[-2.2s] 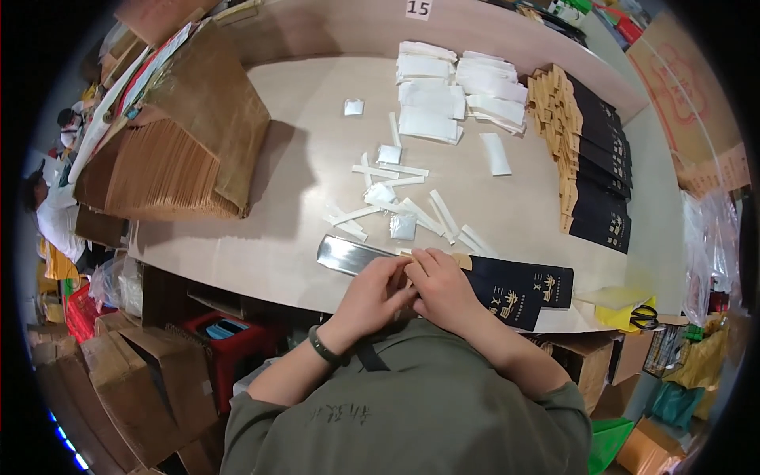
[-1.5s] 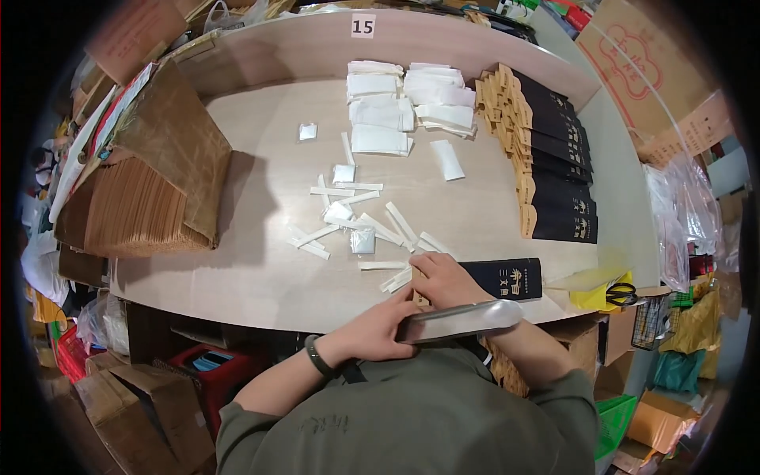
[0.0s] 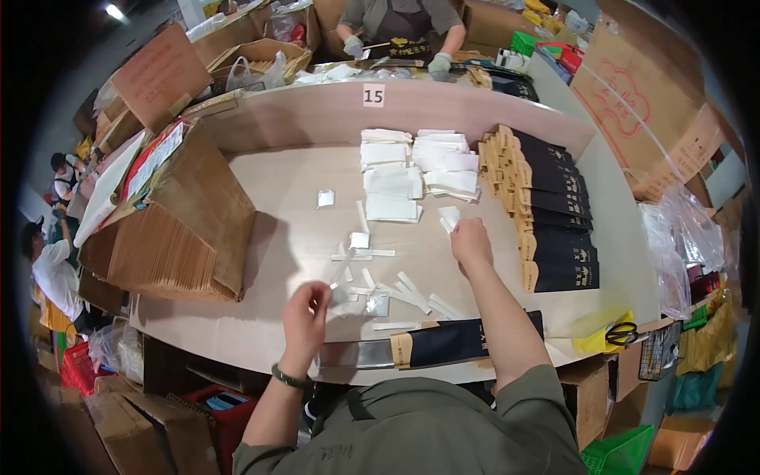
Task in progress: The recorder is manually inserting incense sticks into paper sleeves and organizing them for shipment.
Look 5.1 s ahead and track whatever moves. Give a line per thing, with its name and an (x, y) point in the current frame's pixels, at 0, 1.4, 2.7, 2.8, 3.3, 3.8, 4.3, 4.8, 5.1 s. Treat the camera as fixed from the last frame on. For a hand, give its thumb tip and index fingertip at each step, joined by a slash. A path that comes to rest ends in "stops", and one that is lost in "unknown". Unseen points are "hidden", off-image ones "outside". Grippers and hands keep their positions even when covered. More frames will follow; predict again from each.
shiny metal guide scoop: (359, 353) (359, 353) (393, 327) (384, 319) (400, 315) (369, 346) (355, 345) stops
black and gold paper sleeve: (457, 342) (457, 342) (518, 286) (542, 272) hidden hidden hidden hidden hidden
black and gold paper sleeve: hidden hidden (475, 334) (475, 334) (493, 329) (470, 328) (444, 333) stops
small square plastic packet: (359, 240) (359, 240) (359, 240) (359, 240) (359, 240) (359, 240) (355, 231) (352, 300) (351, 345)
folded white napkin: (450, 220) (345, 352) hidden hidden hidden hidden hidden hidden hidden
small stack of white napkins: (392, 209) (392, 209) (392, 209) (392, 209) (392, 209) (392, 209) (392, 209) (405, 226) (415, 231)
left hand: (326, 294)/(325, 292) (176, 253)/(172, 240) (360, 353)/(347, 341) (359, 353)/(344, 342) (377, 363)/(371, 345) (368, 360)/(366, 323) (358, 244)/(350, 232) (347, 356)/(344, 344) (250, 296)/(239, 281)
right hand: (458, 229)/(459, 229) (376, 351)/(379, 346) (438, 325)/(446, 316) (463, 301)/(472, 290) (421, 348)/(434, 335) (386, 324)/(394, 323) (403, 232)/(406, 231) (429, 232)/(430, 232) (402, 278)/(406, 275)

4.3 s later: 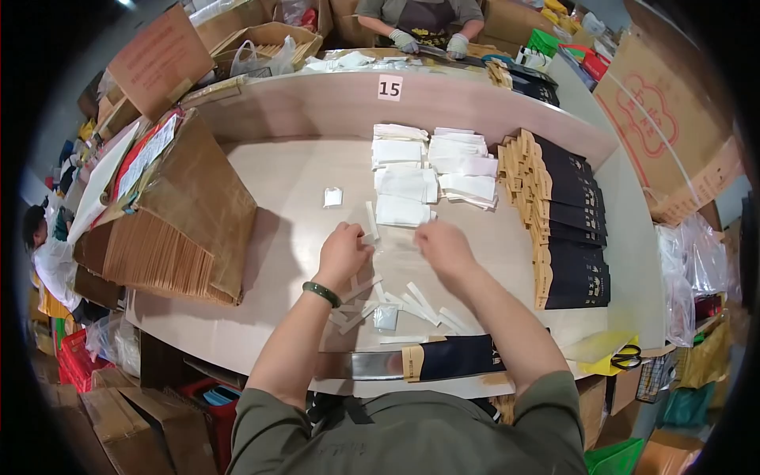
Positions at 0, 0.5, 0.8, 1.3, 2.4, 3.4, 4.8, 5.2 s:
shiny metal guide scoop: (360, 365) (360, 365) (360, 365) (360, 365) (334, 337) (407, 341) (357, 379) (357, 379)
black and gold paper sleeve: (457, 357) (457, 357) (457, 357) (457, 357) (471, 369) hidden hidden hidden
black and gold paper sleeve: hidden hidden hidden hidden (507, 345) (501, 354) (453, 373) (453, 373)
small square plastic packet: (367, 239) (360, 313) (357, 358) hidden hidden hidden hidden hidden
folded white napkin: hidden hidden (399, 273) (358, 356) hidden hidden hidden hidden
folded white napkin: hidden hidden hidden hidden hidden hidden (424, 235) (351, 330)
small stack of white napkins: (404, 211) (419, 236) (430, 245) stops
left hand: (368, 251)/(360, 238) (352, 368)/(350, 357) (254, 305)/(243, 289) (196, 254)/(194, 248) (379, 356)/(375, 340) (386, 380)/(381, 355) (353, 366)/(357, 355) (195, 256)/(188, 252)
right hand: (416, 242)/(420, 240) (443, 244)/(445, 243) (414, 293)/(418, 289) (378, 364)/(382, 356) (405, 376)/(404, 351) (429, 362)/(444, 356) (441, 248)/(445, 245) (386, 329)/(386, 323)

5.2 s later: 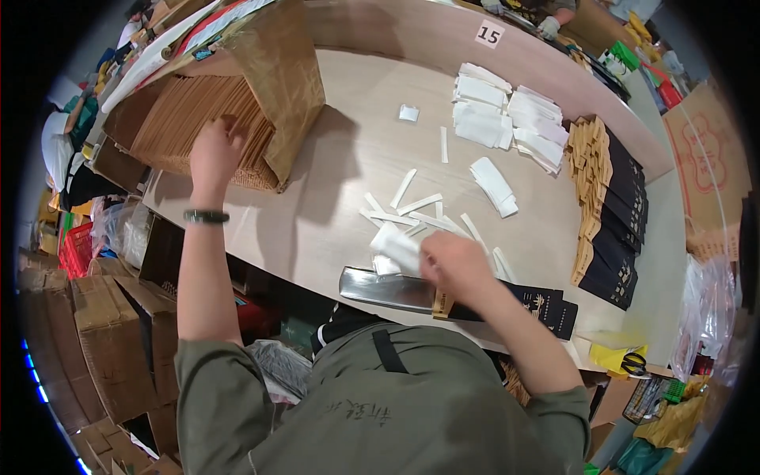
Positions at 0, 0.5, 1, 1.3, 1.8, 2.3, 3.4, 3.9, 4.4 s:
shiny metal guide scoop: (387, 290) (387, 290) (387, 290) (387, 290) (387, 290) (387, 290) (435, 281) (487, 301) (433, 296)
black and gold paper sleeve: (522, 306) (522, 306) (522, 306) (522, 306) (522, 306) (526, 295) (583, 293) hidden hidden
black and gold paper sleeve: hidden (561, 322) (561, 322) (561, 322) (561, 322) (561, 322) (561, 322) (533, 311) (521, 311)
small square plastic packet: (386, 265) (403, 261) (400, 265) (397, 283) hidden hidden hidden hidden hidden
folded white napkin: (397, 247) (439, 256) (443, 250) (442, 247) (389, 283) (397, 278) hidden hidden hidden
left hand: (247, 133)/(240, 129) (387, 260)/(402, 255) (388, 276)/(388, 269) (389, 284)/(389, 270) (234, 144)/(233, 141) (216, 195)/(223, 186) (387, 290)/(386, 264) (433, 332)/(431, 310) (404, 324)/(419, 276)
right hand: (433, 255)/(434, 249) (451, 272)/(454, 275) (452, 268)/(455, 271) (451, 267)/(453, 269) (413, 295)/(417, 292) (440, 316)/(451, 299) (477, 288)/(483, 285) (461, 311)/(479, 298) (453, 299)/(459, 302)

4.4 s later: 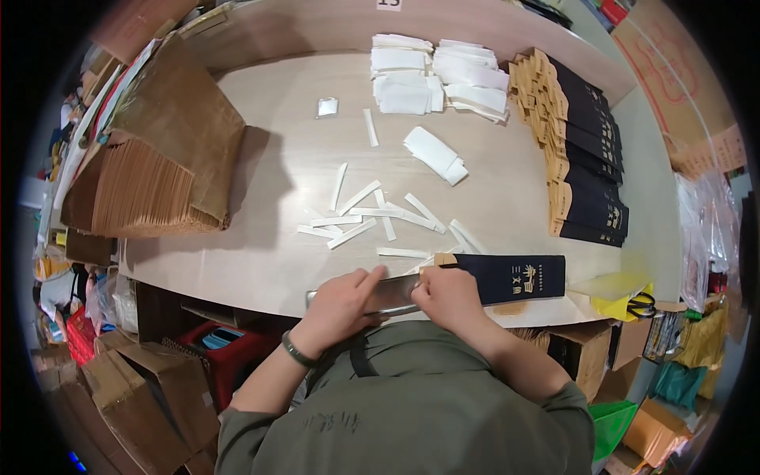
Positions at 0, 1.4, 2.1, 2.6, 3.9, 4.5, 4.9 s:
shiny metal guide scoop: (389, 294) (365, 290) stops
black and gold paper sleeve: (499, 279) (485, 293) stops
small square plastic packet: (328, 107) (328, 107) (328, 107) (328, 107) (337, 194) (358, 292) (371, 283)
thin white paper-wrapped toothpick: hidden (441, 212) (468, 221) (471, 221) hidden hidden hidden
left hand: (378, 324)/(379, 272) (405, 217)/(420, 188) (386, 223)/(394, 183) (305, 281)/(291, 243) (334, 208)/(328, 193) (364, 295)/(348, 288) (287, 260)/(279, 254)
right hand: (421, 286)/(430, 287) (443, 227)/(453, 207) (471, 229)/(475, 218) (469, 230)/(473, 216) (456, 173)/(464, 170) (454, 158)/(462, 159) (460, 159)/(466, 162)

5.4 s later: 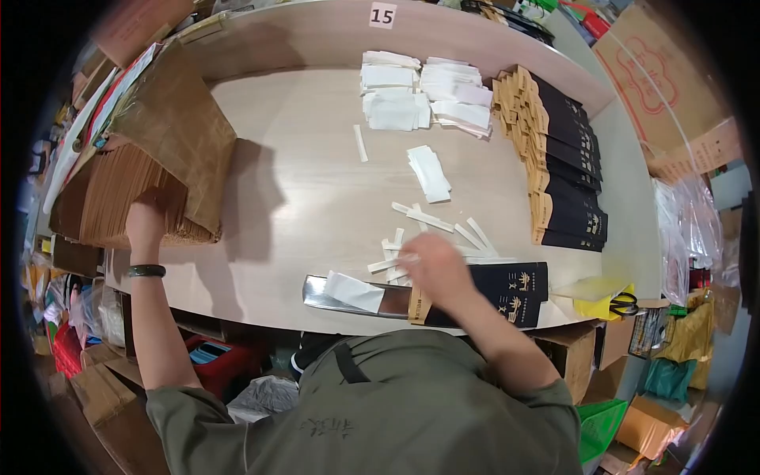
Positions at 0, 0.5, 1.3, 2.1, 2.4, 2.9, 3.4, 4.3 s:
shiny metal guide scoop: (357, 298) (357, 298) (373, 265) (390, 302) (442, 291) (440, 243) (353, 265) hidden
black and gold paper sleeve: (501, 278) (501, 278) (501, 278) (501, 278) (501, 278) (506, 279) (485, 268) (470, 275)
pair of wooden sticks: hidden (214, 232) (389, 295) hidden hidden hidden hidden hidden
folded white napkin: (354, 291) (348, 294) (383, 275) hidden hidden hidden hidden hidden
left hand: (156, 201)/(154, 197) (206, 278)/(211, 272) (367, 293)/(370, 286) (368, 306)/(370, 272) (404, 341)/(398, 310) (390, 273)/(381, 243) (309, 284)/(305, 248) (350, 194)/(343, 157)
right hand: (402, 264)/(407, 252) (379, 290)/(385, 285) (413, 321)/(417, 297) (413, 313)/(407, 299) (469, 296)/(474, 272) (410, 282)/(423, 282) (389, 269)/(390, 267) (469, 411)/(468, 415)

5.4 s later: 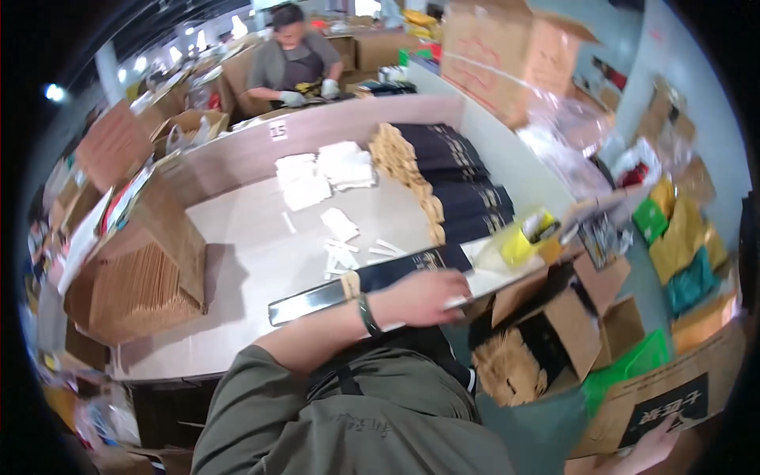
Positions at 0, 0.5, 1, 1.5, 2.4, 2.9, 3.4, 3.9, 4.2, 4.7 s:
folded white napkin: hidden hidden hidden hidden hidden hidden hidden (348, 226) (365, 227) (332, 254)
open cardboard box of small packets: (659, 398) (394, 6) (205, 139) (214, 169) (210, 175) stops
small square plastic packet: hidden hidden hidden hidden hidden hidden hidden (241, 245) (243, 256) (313, 310)
left hand: (457, 314)/(467, 297) (470, 286)/(415, 185) (227, 242)/(202, 225) (230, 271)/(214, 270) (298, 239)/(299, 237) (270, 206)/(260, 194) (272, 237)/(264, 221) (251, 253)/(250, 251) (245, 253)/(244, 250) (297, 310)/(293, 300)
right hand: (673, 419)/(681, 419) outside (180, 189)/(182, 174) (332, 222)/(335, 214) (398, 261)/(401, 256) (387, 256)/(388, 253) (372, 243)/(375, 243) (362, 235)/(363, 237) (371, 237)/(372, 240) (353, 262)/(351, 257)

